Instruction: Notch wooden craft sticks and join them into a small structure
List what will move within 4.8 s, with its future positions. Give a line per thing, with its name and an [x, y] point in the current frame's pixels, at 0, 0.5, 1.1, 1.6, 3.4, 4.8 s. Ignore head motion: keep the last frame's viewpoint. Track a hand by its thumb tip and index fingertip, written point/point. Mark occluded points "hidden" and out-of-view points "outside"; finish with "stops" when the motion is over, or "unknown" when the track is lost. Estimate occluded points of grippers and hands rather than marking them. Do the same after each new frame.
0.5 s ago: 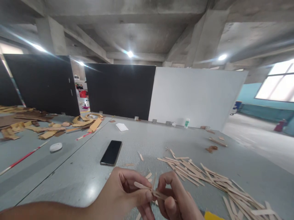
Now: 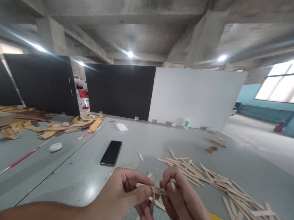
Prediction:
notched wooden craft stick: [154, 193] [152, 195] [152, 193] [145, 172] [150, 197] [146, 182]
flat wooden craft stick: [154, 190] [151, 192] [153, 188] [146, 169] [147, 187] [148, 180]
left hand: [155, 189]/[155, 188] [163, 196]/[155, 205] [159, 187]/[153, 198] [148, 166]/[143, 174] [154, 185]/[151, 190] [146, 174]/[141, 184]

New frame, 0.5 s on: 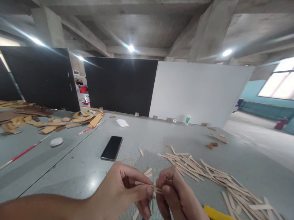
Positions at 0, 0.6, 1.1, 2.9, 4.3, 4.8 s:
notched wooden craft stick: [153, 191] [153, 189] [146, 167] [150, 192] [146, 178] [145, 178]
flat wooden craft stick: [152, 188] [154, 183] [147, 164] [148, 182] [150, 176] [148, 173]
left hand: [164, 192]/[156, 200] [160, 183]/[154, 194] [149, 162]/[144, 170] [155, 181]/[152, 185] [147, 170]/[142, 179] [146, 166]/[142, 176]
right hand: [167, 181]/[158, 192] [172, 171]/[159, 177] unknown

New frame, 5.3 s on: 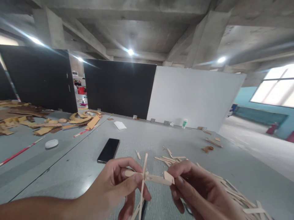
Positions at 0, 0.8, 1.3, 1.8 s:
notched wooden craft stick: [143, 183] [148, 191] [152, 199] [147, 208]
flat wooden craft stick: [148, 177] [152, 194] [155, 209] outside
notched wooden craft stick: [169, 178] [156, 201] [154, 209] [153, 217]
left hand: [145, 172]/[141, 182] [149, 185]/[144, 191] [154, 206]/[144, 209] outside
right hand: [171, 170]/[168, 180] [164, 183]/[160, 193] unknown

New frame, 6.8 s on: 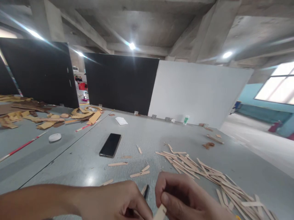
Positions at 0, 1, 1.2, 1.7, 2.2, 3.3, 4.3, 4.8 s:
notched wooden craft stick: hidden [151, 207] [150, 181] [132, 166] [130, 166] [118, 156] [124, 167] [122, 165]
flat wooden craft stick: hidden [147, 187] [152, 178] [133, 164] [131, 163] [119, 154] [128, 165] [127, 158]
notched wooden craft stick: [160, 213] [155, 189] [156, 154] [162, 173] [169, 181] stops
notched wooden craft stick: hidden [138, 202] [138, 202] [138, 202] [143, 191] [157, 174] [155, 186] hidden
left hand: outside [151, 192]/[146, 205] [150, 179]/[146, 191] [130, 164]/[130, 175] [128, 162]/[129, 172] [110, 177]/[110, 165] [124, 170]/[119, 175] [122, 168]/[119, 171]
right hand: [157, 190]/[158, 205] [164, 190]/[157, 197] [175, 163]/[167, 163] [166, 187]/[155, 182] [156, 190]/[146, 188] [162, 181]/[157, 177] [160, 188]/[154, 193] [172, 164]/[172, 157]

